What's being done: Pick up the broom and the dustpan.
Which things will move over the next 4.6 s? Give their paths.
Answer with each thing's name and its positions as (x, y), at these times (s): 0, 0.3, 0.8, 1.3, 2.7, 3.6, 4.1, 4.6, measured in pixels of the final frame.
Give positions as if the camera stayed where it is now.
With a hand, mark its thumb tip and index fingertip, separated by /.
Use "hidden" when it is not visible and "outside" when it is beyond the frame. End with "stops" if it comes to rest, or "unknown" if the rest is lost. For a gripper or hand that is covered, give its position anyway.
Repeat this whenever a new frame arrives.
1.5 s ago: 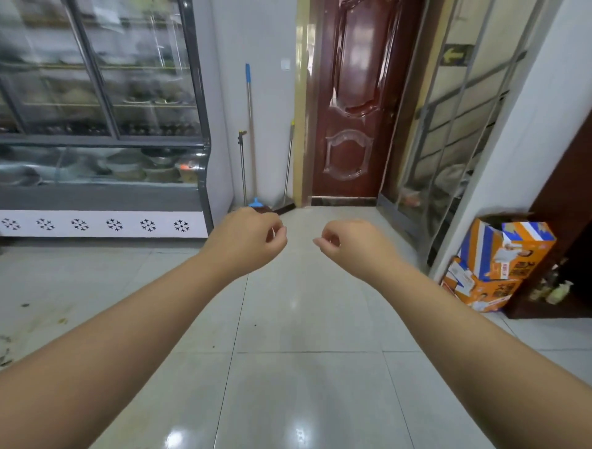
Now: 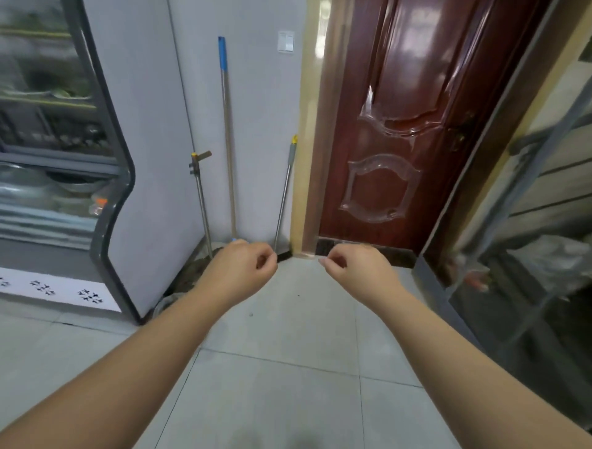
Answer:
gray broom with yellow handle tip: (283, 206) (283, 206) (283, 206) (283, 206) (281, 209) (246, 200) (224, 219) (246, 199)
left hand: (270, 251)/(267, 265) (288, 213)/(285, 222) (301, 167)/(299, 172) (289, 147)/(288, 152) (277, 163)/(277, 169) (271, 173)/(258, 174) (255, 170)/(250, 174) (264, 167)/(257, 171)
right hand: (318, 255)/(326, 266) (324, 214)/(329, 225) (334, 164)/(337, 171) (307, 147)/(312, 149) (284, 169)/(286, 174) (262, 129)/(266, 140) (247, 130)/(258, 141) (246, 154)/(267, 155)

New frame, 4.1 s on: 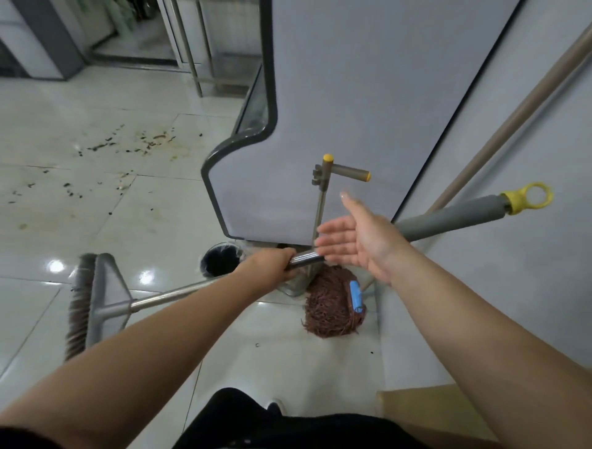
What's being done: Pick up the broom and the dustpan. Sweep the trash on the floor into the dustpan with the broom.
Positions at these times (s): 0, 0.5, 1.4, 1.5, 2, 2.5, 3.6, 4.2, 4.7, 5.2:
gray broom with yellow handle tip: (301, 259) (376, 278) (438, 254) (438, 253) (421, 245) (403, 281) (255, 395) (148, 388) (105, 294) (121, 246)
long-handled gray dustpan: (313, 241) (313, 241) (313, 241) (315, 251) (298, 256) (284, 283) outside outside (21, 343) (19, 295)
left hand: (298, 268)/(293, 262) (364, 287)/(351, 275) (356, 158)/(361, 178) (349, 159)/(361, 169) (317, 184)/(319, 182) (268, 197)/(280, 233) outside outside outside outside
right hand: (337, 195)/(318, 237) (344, 232)/(382, 280) (428, 209)/(464, 218) (428, 207)/(459, 219) (422, 214)/(447, 216) (413, 268)/(418, 263) outside outside (47, 300)/(54, 294) (72, 237)/(71, 234)

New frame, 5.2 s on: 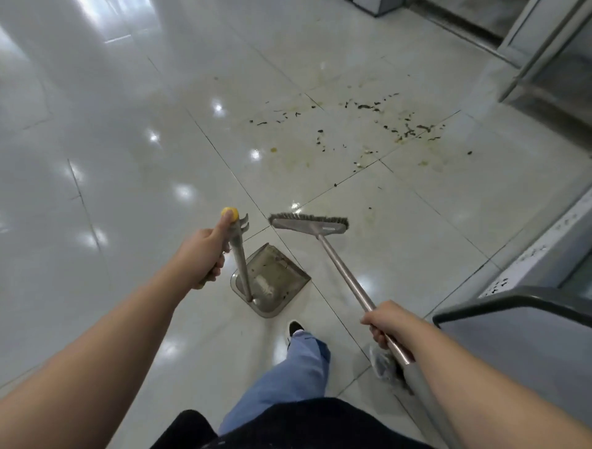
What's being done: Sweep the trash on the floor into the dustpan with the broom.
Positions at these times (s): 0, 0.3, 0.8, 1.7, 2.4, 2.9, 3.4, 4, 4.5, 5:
gray broom with yellow handle tip: (356, 288) (379, 241) (411, 211) (418, 181) (395, 139) (366, 127) (296, 165) (335, 144) (394, 90) (395, 84)
long-handled gray dustpan: (264, 280) (284, 221) (329, 178) (345, 141) (334, 140) (314, 151) (225, 185) (261, 153) (317, 112) (334, 93)
left hand: (234, 205)/(228, 249) (264, 139)/(258, 184) (326, 101)/(316, 131) (379, 64)/(357, 104) (352, 75)/(333, 107) (296, 70)/(277, 104) (232, 101)/(224, 124) (279, 77)/(253, 108) (335, 43)/(312, 66) (355, 29)/(337, 43)
right hand: (363, 323)/(367, 326) (381, 256)/(385, 261) (410, 217)/(413, 215) (416, 181)/(420, 177) (399, 139)/(405, 133) (372, 135)/(380, 128) (301, 158)/(302, 157) (350, 132)/(348, 136) (408, 81)/(406, 84) (400, 86)/(403, 80)

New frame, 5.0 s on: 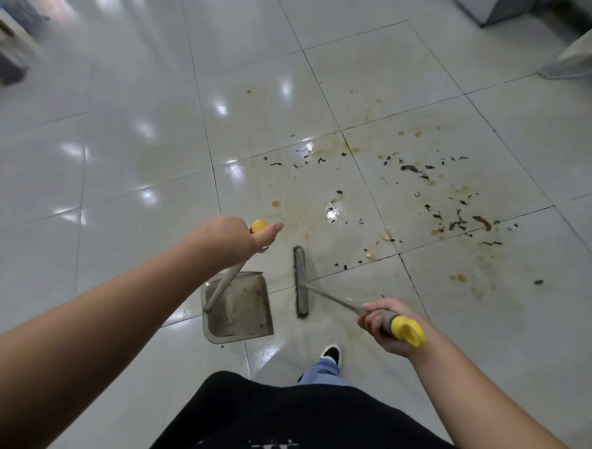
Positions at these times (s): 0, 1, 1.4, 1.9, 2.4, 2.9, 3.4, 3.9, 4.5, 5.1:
gray broom with yellow handle tip: (350, 305) (412, 318) (405, 361) (384, 320) (375, 268) (461, 365) outside outside outside outside
long-handled gray dustpan: (233, 305) (267, 294) (275, 289) (276, 282) (271, 278) (325, 321) (584, 424) outside outside outside
left hand: (280, 227)/(236, 253) (329, 204)/(284, 233) (323, 194)/(282, 227) (334, 220)/(301, 236) (319, 216)/(282, 235) (432, 225)/(367, 253) outside outside outside outside
right hand: (359, 308)/(362, 310) (437, 358)/(426, 339) (402, 367)/(400, 377) (380, 325)/(387, 323) (380, 281)/(390, 285) (452, 374)/(466, 382) outside outside outside outside

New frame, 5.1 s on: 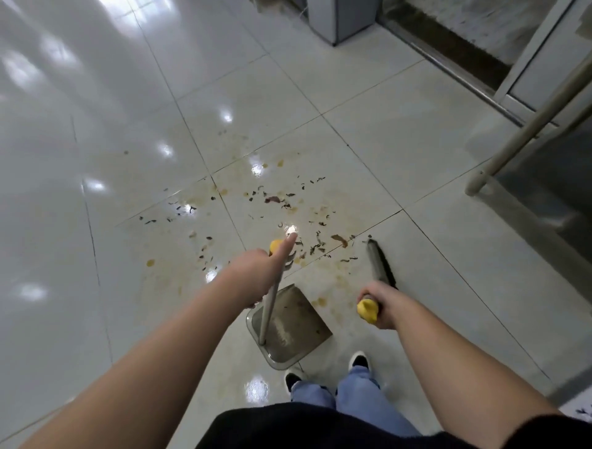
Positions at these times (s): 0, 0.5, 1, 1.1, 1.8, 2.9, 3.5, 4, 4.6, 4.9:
gray broom with yellow handle tip: (376, 278) (327, 272) (384, 238) (377, 230) (302, 216) (208, 271) (223, 270) (175, 255) (171, 250) (173, 269)
long-handled gray dustpan: (283, 326) (241, 332) (257, 303) (267, 287) (245, 287) (97, 355) (94, 370) (103, 325) (103, 334) (59, 388)
scattered food scraps: (305, 231) (272, 250) (283, 218) (283, 218) (250, 214) (142, 282) (115, 283) (177, 259) (206, 265) (210, 268)
left hand: (298, 233)/(274, 286) (255, 244)/(239, 294) (281, 218)/(263, 266) (289, 211)/(268, 259) (226, 231)/(207, 280) (73, 282)/(65, 338) (68, 291)/(73, 337) (89, 252)/(84, 298) (47, 249)/(62, 298) outside/(4, 342)
right hand: (358, 305)/(361, 305) (329, 282)/(330, 281) (385, 249)/(387, 246) (377, 245)/(378, 242) (307, 215)/(308, 209) (215, 277)/(211, 275) (228, 272)/(223, 268) (178, 266)/(173, 261) (177, 247)/(173, 241) (181, 264)/(175, 261)

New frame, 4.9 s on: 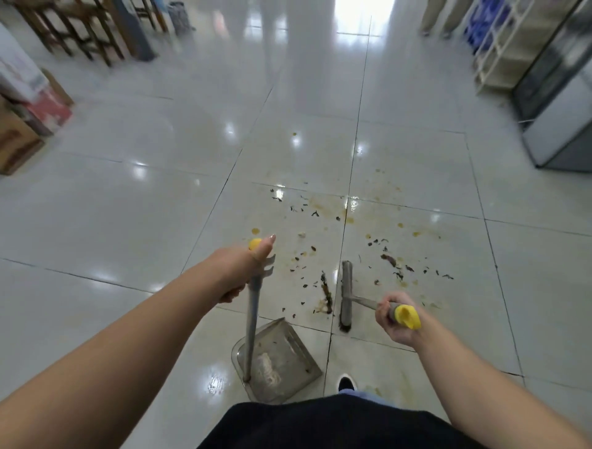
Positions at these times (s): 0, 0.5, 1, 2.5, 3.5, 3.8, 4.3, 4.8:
gray broom with yellow handle tip: (370, 304) (340, 329) (295, 265) (87, 312) (239, 265) (242, 276) (220, 294) (196, 297)
long-handled gray dustpan: (271, 359) (161, 356) (180, 286) outside (87, 274) (100, 274) (81, 292) (63, 311)
scattered food scraps: (327, 285) (327, 285) (305, 274) (143, 274) (253, 252) (262, 258) stops
left hand: (276, 236)/(252, 278) (200, 236)/(167, 276) (210, 208)/(186, 240) outside (130, 201)/(98, 234) (157, 198)/(126, 229) (131, 215)/(100, 249) (104, 223)/(76, 258)
right hand: (377, 304)/(382, 301) (348, 332)/(350, 328) (287, 281)/(290, 274) (99, 307)/(100, 304) (244, 270)/(242, 269) (255, 287)/(255, 284) (227, 306)/(225, 304) (203, 305)/(205, 301)

